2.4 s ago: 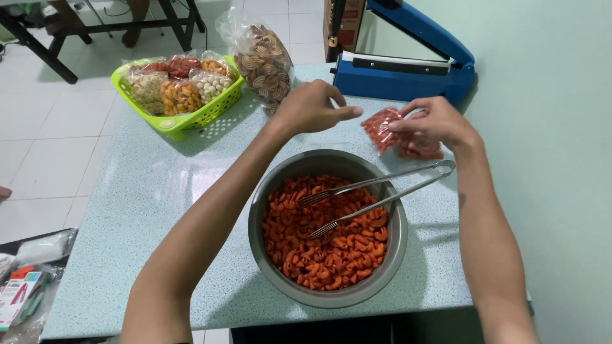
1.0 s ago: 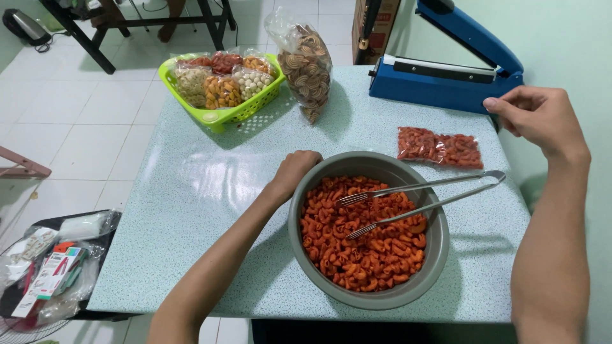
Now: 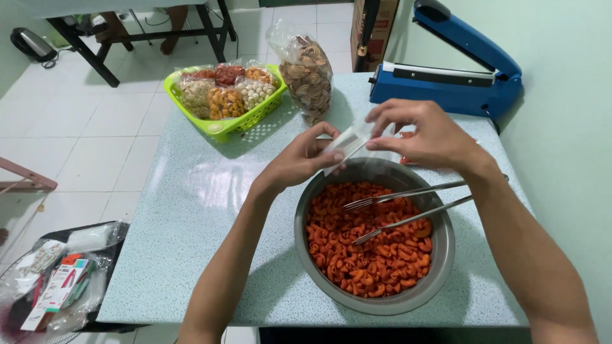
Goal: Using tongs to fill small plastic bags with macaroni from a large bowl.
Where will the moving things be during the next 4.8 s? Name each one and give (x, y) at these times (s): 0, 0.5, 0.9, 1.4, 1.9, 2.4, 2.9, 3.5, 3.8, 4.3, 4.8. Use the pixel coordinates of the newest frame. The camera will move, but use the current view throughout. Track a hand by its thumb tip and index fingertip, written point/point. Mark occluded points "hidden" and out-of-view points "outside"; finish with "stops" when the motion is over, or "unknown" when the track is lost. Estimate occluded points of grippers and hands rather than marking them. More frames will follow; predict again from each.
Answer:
small clear plastic bag: (361, 137) (467, 108) (459, 116) (442, 165) (379, 171) (406, 142) (407, 141) (374, 134) (371, 143) (386, 142) (374, 124)
stack of empty plastic bags: (342, 150) (327, 163) (318, 170) hidden hidden hidden hidden hidden hidden hidden hidden
left hand: (345, 160)/(343, 146) (341, 172)/(337, 170) (330, 177)/(336, 171) (342, 149)/(348, 120) (365, 166)/(362, 163) (339, 145)/(344, 147) (338, 143)/(342, 147) (365, 148)/(351, 145) (375, 139)/(376, 138) (378, 162)/(384, 169) (357, 127)/(336, 102)
right hand: (371, 150)/(372, 142) (460, 91)/(458, 96) (439, 105)/(429, 87) (415, 150)/(397, 118) (424, 192)/(390, 137) (481, 167)/(456, 107) (487, 157)/(470, 97) (368, 167)/(383, 157) (373, 148)/(379, 153) (406, 119)/(397, 131) (373, 159)/(386, 122)

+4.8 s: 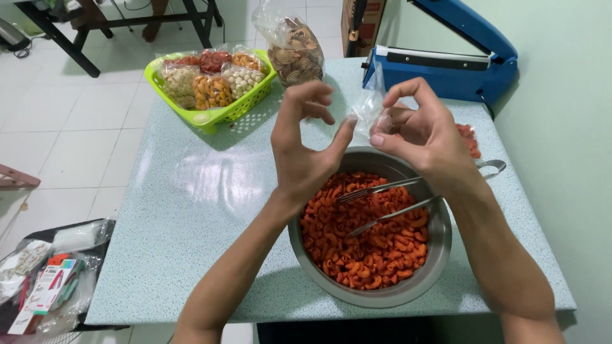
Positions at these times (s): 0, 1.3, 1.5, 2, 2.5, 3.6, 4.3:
small clear plastic bag: (369, 110) (354, 181) (355, 183) (369, 165) (369, 178) (351, 202) (319, 153)
left hand: (351, 114)/(329, 87) (370, 151)/(378, 142) (374, 154)/(387, 129) (379, 145)/(362, 102) (386, 153)/(383, 135) (368, 151)/(376, 146) (328, 132)/(334, 115)
right hand: (369, 147)/(382, 108) (392, 167)/(375, 139) (384, 162)/(379, 144) (393, 159)/(376, 124) (398, 171)/(393, 136) (392, 176)/(373, 148) (416, 222)/(397, 169)

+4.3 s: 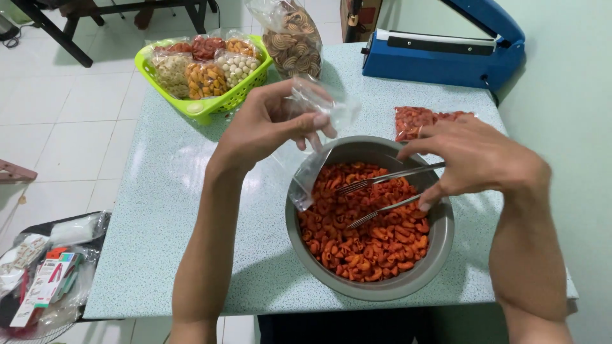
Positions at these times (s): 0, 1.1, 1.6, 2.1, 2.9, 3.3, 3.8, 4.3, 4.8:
small clear plastic bag: (316, 143) (342, 133) (345, 147) (362, 160) (353, 164) (352, 150) (350, 144) (336, 145) (361, 171)
metal tongs: (416, 185) (421, 178) (478, 163) (500, 153) (507, 136) (435, 175) (425, 173) (472, 164) (486, 152)
left hand: (325, 121)/(331, 102) (342, 109)/(353, 109) (352, 124)/(359, 126) (372, 165)/(391, 152) (368, 156)/(385, 129) (358, 114)/(362, 94) (356, 112)/(356, 91) (357, 131)/(361, 116) (392, 173)/(394, 162)
right hand: (417, 213)/(398, 159) (398, 196)/(393, 173) (474, 184)/(459, 155) (491, 177)/(473, 138) (504, 167)/(499, 120) (416, 198)/(404, 170) (402, 189)/(398, 173) (477, 187)/(461, 157) (481, 175)/(476, 142)

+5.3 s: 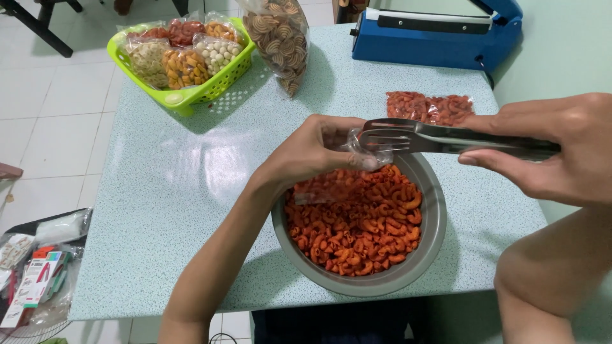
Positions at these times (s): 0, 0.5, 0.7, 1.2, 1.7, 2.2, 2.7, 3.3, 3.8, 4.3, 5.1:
small clear plastic bag: (344, 166) (339, 143) (329, 130) (335, 127) (352, 142) (359, 148) (353, 148) (334, 125) stops
metal tongs: (473, 142) (510, 137) (481, 178) (463, 172) (514, 132) (471, 128) (487, 119) (450, 171) (443, 169) (436, 170) (435, 170)
left hand: (373, 167)/(387, 136) (356, 150)/(368, 92) (347, 118)/(358, 106) (353, 114)/(363, 104) (374, 149)/(374, 135) (381, 162)/(383, 144) (365, 157)/(381, 127) (349, 106)/(361, 101) (349, 107)/(360, 106) (349, 108)/(360, 106) (348, 107)/(361, 101)
right hand: (464, 166)/(452, 123) (518, 170)/(521, 115) (474, 210)/(477, 160) (431, 195)/(433, 176) (524, 157)/(504, 122) (463, 155)/(458, 115) (489, 159)/(485, 91) (421, 198)/(420, 164) (418, 192)/(412, 168) (406, 194)/(401, 173) (410, 193)/(404, 171)

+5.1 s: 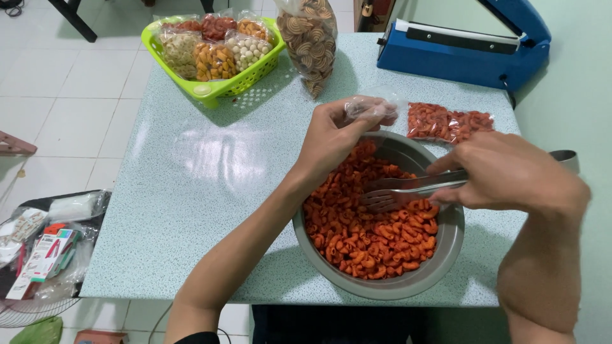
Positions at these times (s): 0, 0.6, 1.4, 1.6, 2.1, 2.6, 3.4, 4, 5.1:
small clear plastic bag: (365, 126) (366, 123) (389, 153) (387, 152) (366, 132) (365, 125) (369, 133) (387, 159) (360, 118)
metal tongs: (459, 181) (479, 173) (500, 145) (499, 143) (487, 195) (439, 172) (505, 163) (496, 148) (435, 176)
left hand: (383, 111)/(394, 106) (382, 116)/(383, 107) (409, 165)/(410, 149) (402, 166)/(410, 145) (386, 124)/(392, 102) (382, 111)/(389, 106) (392, 129)/(393, 121) (406, 169)/(408, 157) (372, 104)/(381, 96)
right hand: (432, 201)/(426, 179) (471, 191)/(462, 168) (491, 170)/(492, 129) (488, 173)/(488, 121) (469, 221)/(462, 180) (419, 195)/(404, 171) (509, 184)/(488, 152) (487, 172)/(477, 128) (417, 198)/(400, 174)

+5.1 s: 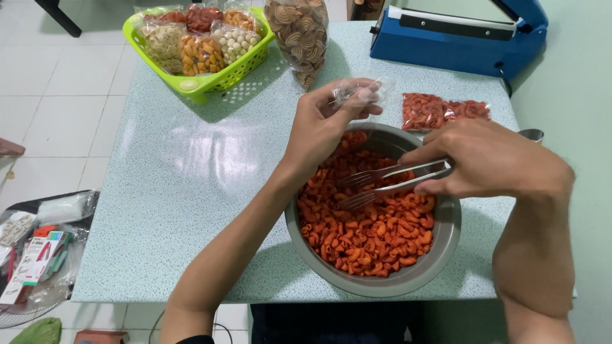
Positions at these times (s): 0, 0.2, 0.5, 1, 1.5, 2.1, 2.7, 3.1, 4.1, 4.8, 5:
small clear plastic bag: (358, 110) (359, 111) (360, 110) (364, 118) (383, 139) (374, 131) (361, 112) (362, 111) (390, 149) (391, 145) (388, 141)
metal tongs: (435, 168) (426, 164) (431, 162) (481, 157) (498, 123) (519, 125) (433, 169) (430, 165) (509, 133) (518, 117) (524, 115)
left hand: (369, 94)/(379, 86) (371, 97)/(381, 89) (373, 96)/(384, 87) (381, 112)/(385, 100) (403, 146)/(400, 134) (393, 133)/(400, 110) (377, 103)/(385, 86) (377, 103)/(383, 87) (404, 156)/(408, 139) (405, 148)/(409, 132) (403, 143)/(411, 130)
right hand: (417, 191)/(399, 166) (406, 186)/(386, 161) (406, 183)/(390, 165) (463, 182)/(441, 152) (489, 143)/(480, 104) (517, 149)/(516, 116) (412, 192)/(389, 169) (408, 184)/(390, 167) (506, 154)/(490, 114) (516, 149)/(514, 89) (530, 147)/(531, 91)

